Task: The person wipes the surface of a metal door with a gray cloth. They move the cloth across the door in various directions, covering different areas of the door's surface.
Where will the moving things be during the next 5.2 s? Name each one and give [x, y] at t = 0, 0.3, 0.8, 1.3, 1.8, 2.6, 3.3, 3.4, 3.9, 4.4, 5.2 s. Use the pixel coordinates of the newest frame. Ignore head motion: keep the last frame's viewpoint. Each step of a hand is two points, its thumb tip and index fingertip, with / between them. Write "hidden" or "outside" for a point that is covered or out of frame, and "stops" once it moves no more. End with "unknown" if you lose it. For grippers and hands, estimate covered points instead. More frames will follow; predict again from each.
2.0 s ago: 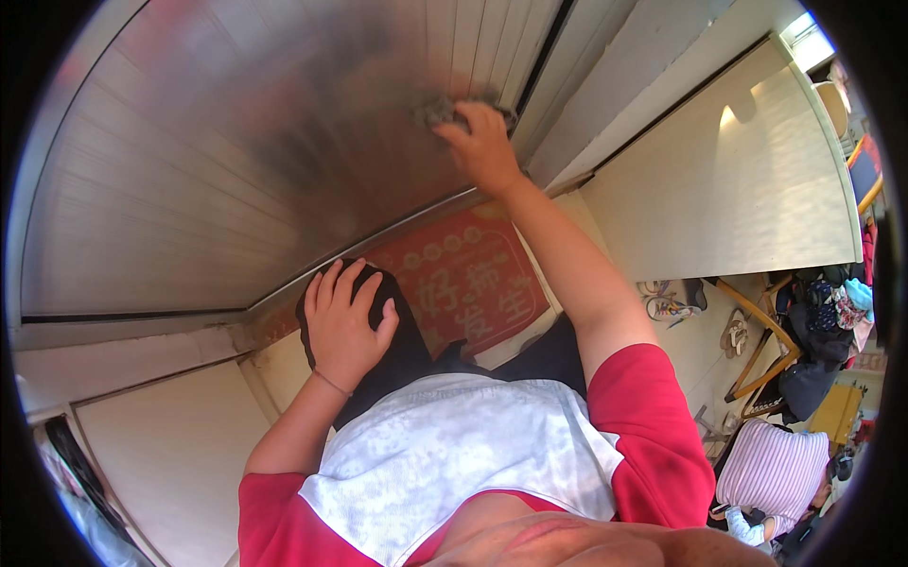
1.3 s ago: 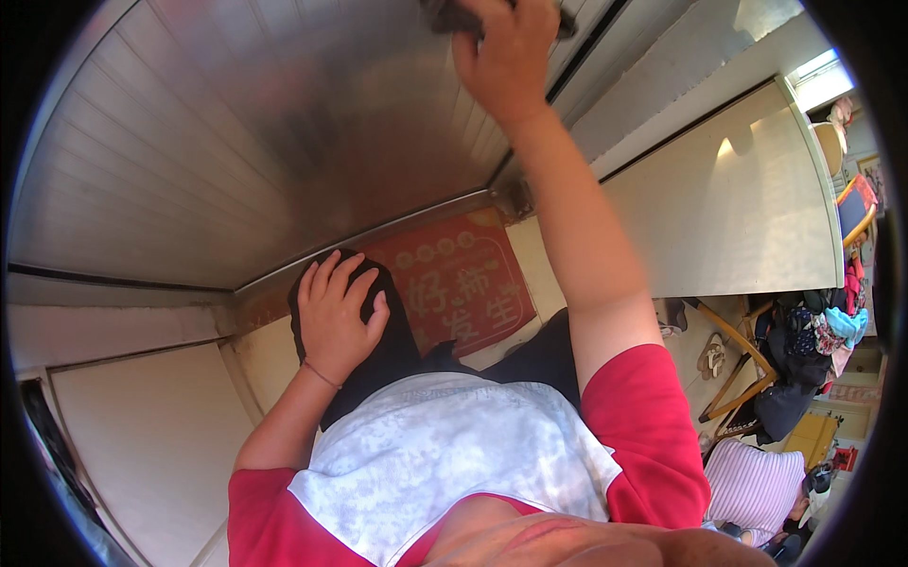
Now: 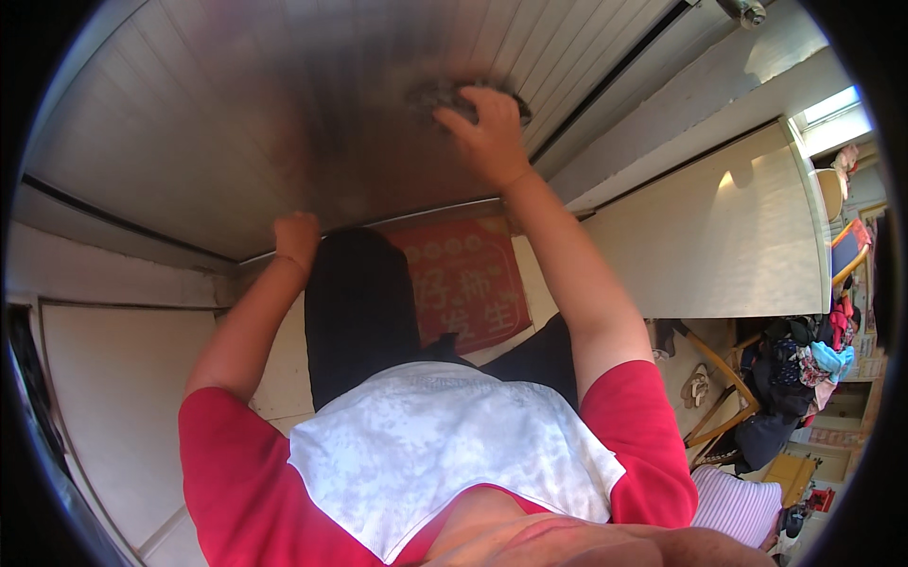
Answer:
gray cloth: [471, 103] [460, 112] [443, 125] [514, 2] [423, 174] [212, 54] [262, 20] outside [256, 126] [178, 34] [134, 97]
left hand: [308, 226]/[307, 229] [323, 235]/[317, 239] [335, 254]/[333, 244] [298, 286]/[298, 242] [328, 279]/[323, 233] [244, 75]/[196, 54] [243, 41]/[281, 4] [222, 6]/outside [259, 138]/[286, 116] [154, 75]/[161, 28] [125, 132]/[119, 99]
right hand: [461, 124]/[440, 113] outside [435, 139]/[414, 132] outside [437, 196]/[420, 175] [488, 269]/[493, 201] [477, 287]/[466, 233] [476, 284]/[465, 231] [478, 286]/[463, 235] [460, 277]/[438, 240] [463, 283]/[446, 255]

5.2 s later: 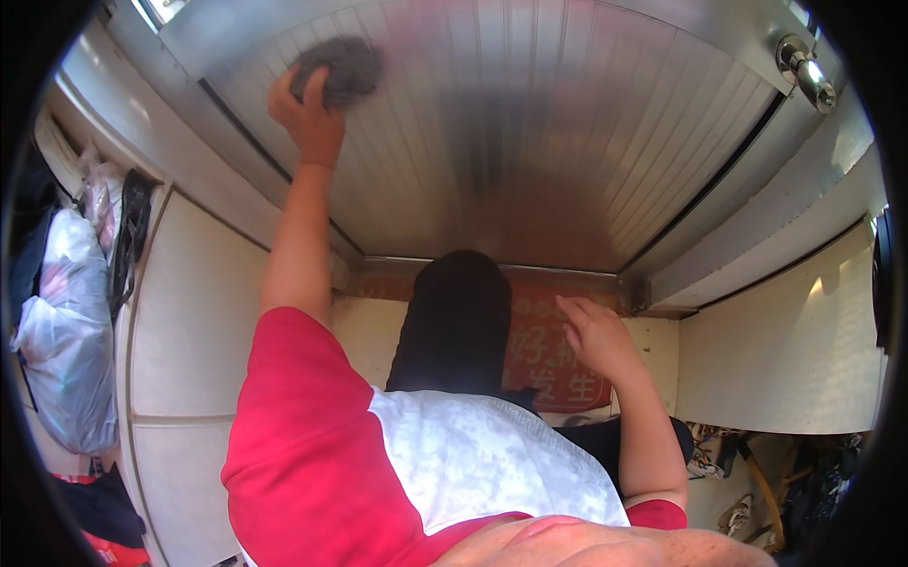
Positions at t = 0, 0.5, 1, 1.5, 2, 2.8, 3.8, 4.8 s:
gray cloth: [338, 72] [326, 85] [361, 151] [294, 98] [276, 114] [336, 206] [323, 164] [351, 109]
left hand: [321, 97]/[326, 67] [307, 109]/[310, 76] [362, 170]/[351, 149] [289, 114]/[267, 94] [275, 130]/[255, 117] [323, 196]/[330, 186] [326, 180]/[303, 170] [356, 129]/[335, 111]

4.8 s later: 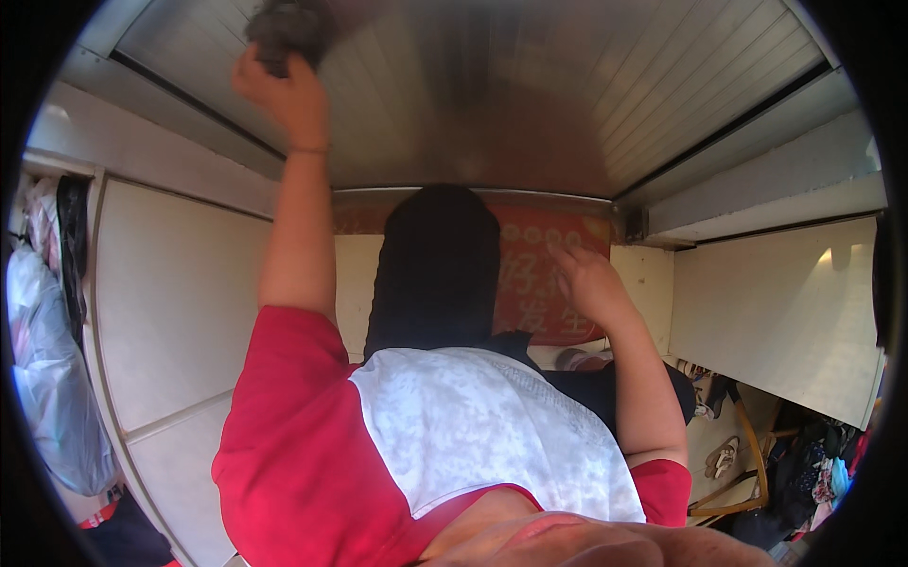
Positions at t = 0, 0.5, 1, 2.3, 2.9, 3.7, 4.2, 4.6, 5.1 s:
gray cloth: [289, 33] [387, 143] outside [452, 57] [486, 107] [540, 108] outside [592, 107] outside
left hand: [298, 55]/[268, 40] [385, 150]/[399, 138] outside [464, 82]/[500, 82] [485, 131]/[514, 136] [543, 134]/[576, 140] outside [599, 140]/[627, 147] [734, 6]/[783, 27]
right hand: [562, 276]/[552, 247] [563, 275]/[556, 247] [565, 276]/[558, 248] [567, 283]/[562, 253] [573, 287]/[568, 259] [575, 291]/[569, 258] [570, 305]/[566, 271] [571, 328]/[581, 276] [576, 335]/[583, 287]

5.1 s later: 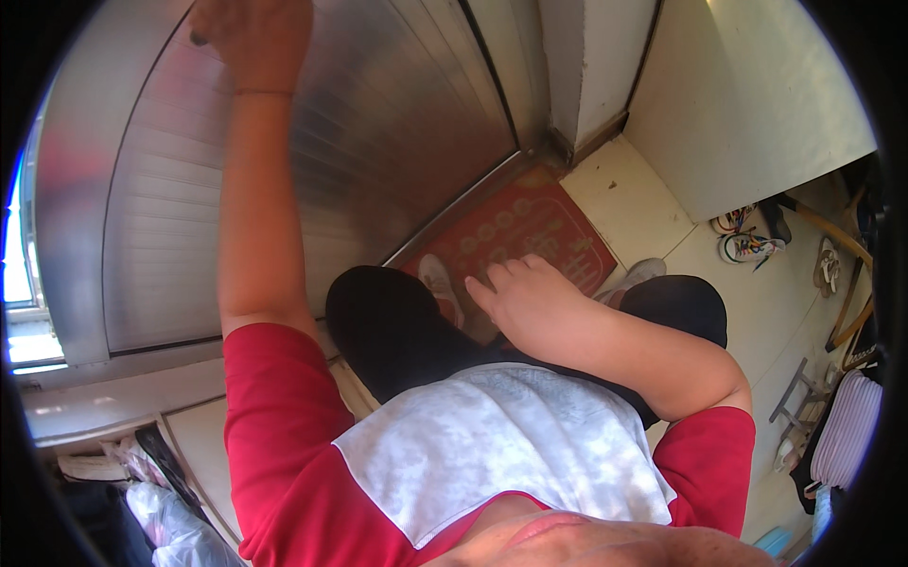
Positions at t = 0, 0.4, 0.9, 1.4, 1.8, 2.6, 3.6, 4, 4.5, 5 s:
gray cloth: [200, 34] [379, 15] [424, 121] [382, 75] [365, 203] [320, 179] [260, 220] [324, 242] [218, 237] [334, 267]
left hand: outside [423, 11]/outside [451, 138]/[470, 125] [382, 106]/[408, 84] [377, 222]/[397, 211] [347, 193]/[361, 174] [285, 226]/[280, 208] [337, 250]/[340, 232] [225, 257]/[207, 245] [340, 274]/[340, 257]
right hand: [507, 322]/[478, 280] [516, 316]/[492, 280] [519, 319]/[494, 281] [519, 323]/[495, 288] [522, 318]/[503, 281] [523, 316]/[504, 279] [518, 304]/[497, 273] [515, 298]/[497, 268] [522, 297]/[503, 271] [526, 296]/[510, 267]

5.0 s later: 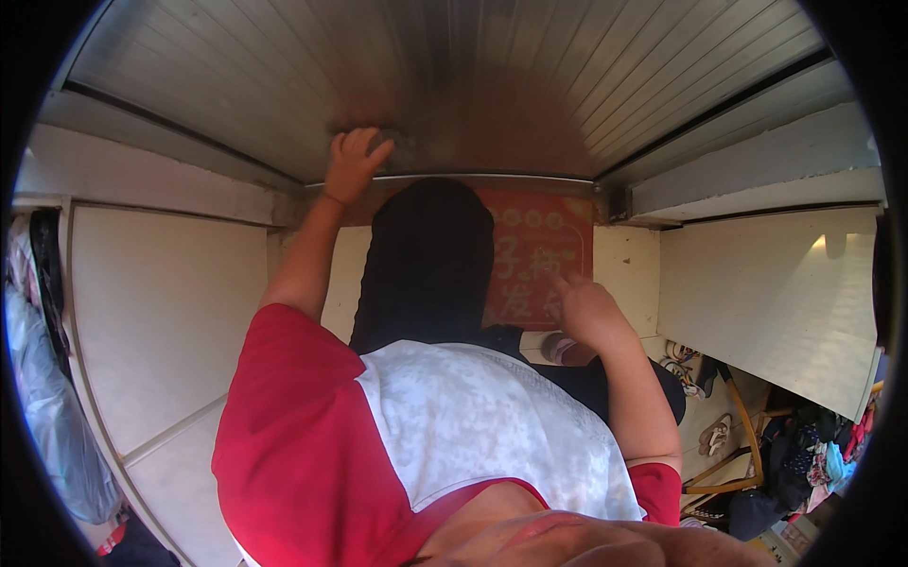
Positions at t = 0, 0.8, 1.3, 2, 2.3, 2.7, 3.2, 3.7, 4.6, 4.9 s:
gray cloth: [375, 146] [294, 45] [310, 51] [350, 132] [258, 39] [312, 81] [367, 143] [291, 101] [308, 136] [310, 150]
left hand: [374, 157]/[390, 142] [318, 53]/[257, 33] [299, 63]/[303, 33] [344, 139]/[361, 116] [246, 44]/[244, 5] [308, 106]/[302, 75] [367, 156]/[346, 136] [264, 90]/[285, 72] [325, 143]/[294, 131] [322, 149]/[293, 160]
right hand: [554, 309]/[554, 275] [550, 304]/[550, 276] [549, 305]/[546, 275] [549, 301]/[547, 271] [550, 302]/[547, 269] [551, 303]/[549, 270] [679, 354]/[683, 341] [696, 365]/[689, 354] [699, 358]/[693, 349] [699, 349]/[693, 341]

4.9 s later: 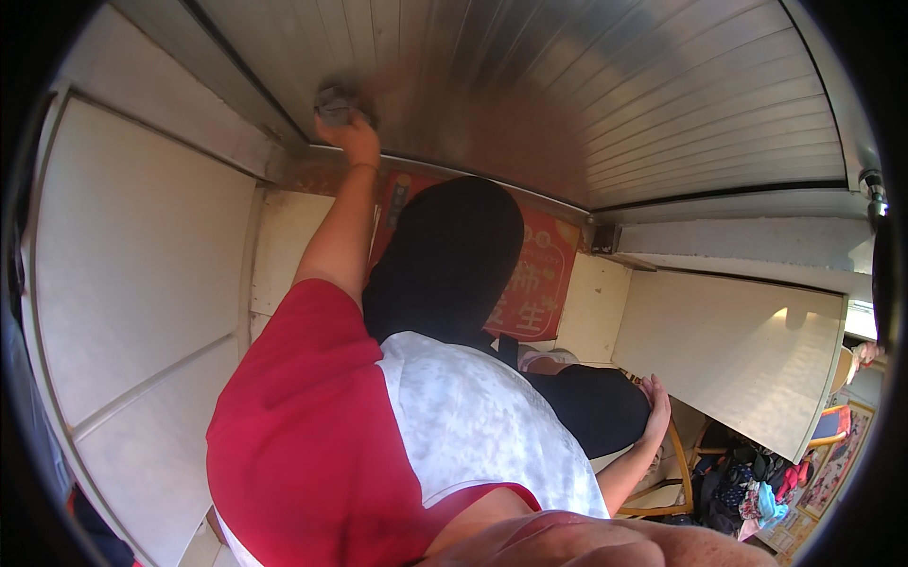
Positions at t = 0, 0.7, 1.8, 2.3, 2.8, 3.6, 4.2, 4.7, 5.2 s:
gray cloth: [336, 108] [324, 115] [340, 107] [328, 13] [381, 83] [490, 27] [579, 49] [584, 78] [713, 91]
left hand: [349, 110]/[315, 112] [312, 106]/[322, 95] [331, 94]/[345, 83] outside [372, 64]/[391, 52] [470, 44]/[524, 37] [540, 40]/[611, 46] [556, 84]/[607, 100] [676, 85]/[735, 121]
right hand: [658, 384]/[652, 376] [659, 396]/[652, 389] [657, 384]/[660, 371] [557, 543]/[528, 544] [558, 537]/[530, 516] [591, 474]/[568, 436] [565, 451]/[555, 409] [557, 455]/[556, 408] [558, 448]/[555, 401]

